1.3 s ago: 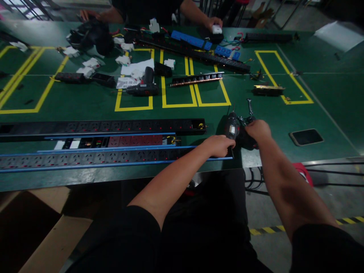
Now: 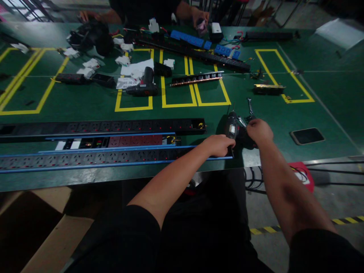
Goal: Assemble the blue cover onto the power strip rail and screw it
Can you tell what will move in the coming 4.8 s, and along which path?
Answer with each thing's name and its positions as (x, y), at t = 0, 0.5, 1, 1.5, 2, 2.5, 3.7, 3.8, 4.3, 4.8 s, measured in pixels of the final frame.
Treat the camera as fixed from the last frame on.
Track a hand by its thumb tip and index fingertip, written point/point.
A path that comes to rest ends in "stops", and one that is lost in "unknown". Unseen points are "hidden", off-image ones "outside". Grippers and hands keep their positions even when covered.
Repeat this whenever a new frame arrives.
left hand: (227, 149)/(233, 149) (226, 149)/(232, 149) (227, 149)/(233, 148) (229, 150)/(232, 149) (234, 147)/(232, 149) (233, 146)/(232, 146) (231, 147)/(231, 148) (231, 147)/(231, 148) (230, 146)/(230, 145) (227, 143)/(230, 144)
right hand: (248, 127)/(248, 125) (246, 132)/(244, 130) (242, 137)/(242, 139) (238, 150)/(237, 151) (232, 153)/(238, 161) (232, 153)/(237, 161) (231, 155)/(232, 154) (231, 154)/(231, 151) (230, 153)/(227, 149) (230, 152)/(225, 144)

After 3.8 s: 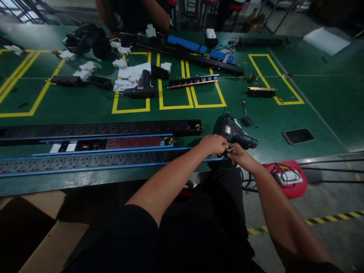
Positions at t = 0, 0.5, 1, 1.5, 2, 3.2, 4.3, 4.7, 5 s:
left hand: (227, 147)/(227, 148) (226, 146)/(226, 145) (223, 144)/(226, 145) (217, 143)/(221, 144) (206, 164)/(206, 146) (206, 163)/(205, 145) (207, 167)/(206, 148) stops
right hand: (227, 154)/(227, 151) (226, 153)/(223, 149) (226, 152)/(222, 144) (225, 151)/(222, 145) (224, 151)/(221, 145) (225, 150)/(223, 145) (221, 168)/(225, 147) (219, 164)/(225, 147) (220, 164)/(224, 147)

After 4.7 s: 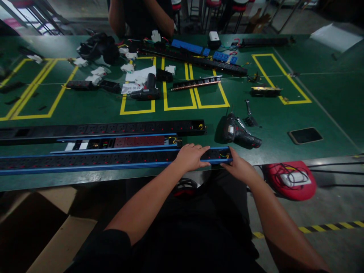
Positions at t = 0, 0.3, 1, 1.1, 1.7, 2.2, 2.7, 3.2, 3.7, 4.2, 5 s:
left hand: (210, 165)/(209, 147) (210, 165)/(209, 147) (210, 165)/(209, 147) (210, 166)/(209, 148) (211, 166)/(209, 148) (211, 164)/(209, 149) (210, 165)/(209, 152) (203, 161)/(209, 151) (202, 163)/(207, 151) (200, 166)/(206, 153) (201, 167)/(205, 154)
right hand: (222, 164)/(228, 146) (223, 163)/(227, 147) (223, 164)/(227, 145) (223, 165)/(227, 145) (224, 165)/(225, 147) (223, 165)/(224, 147) (223, 165)/(223, 147) (224, 164)/(223, 147) (223, 164)/(221, 149) (222, 163)/(219, 151) (221, 163)/(218, 154)

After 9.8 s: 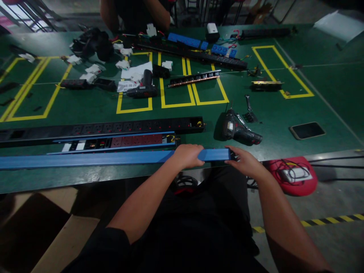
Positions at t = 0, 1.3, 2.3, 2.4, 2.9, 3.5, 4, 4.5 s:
left hand: (203, 163)/(201, 152) (226, 160)/(228, 146) (227, 162)/(229, 147) stops
right hand: (226, 160)/(223, 147) (227, 160)/(224, 147) (228, 161)/(226, 147) (227, 160)/(226, 147) (228, 160)/(226, 148) (228, 160)/(226, 149) (228, 162)/(229, 160) (230, 161)/(227, 162)

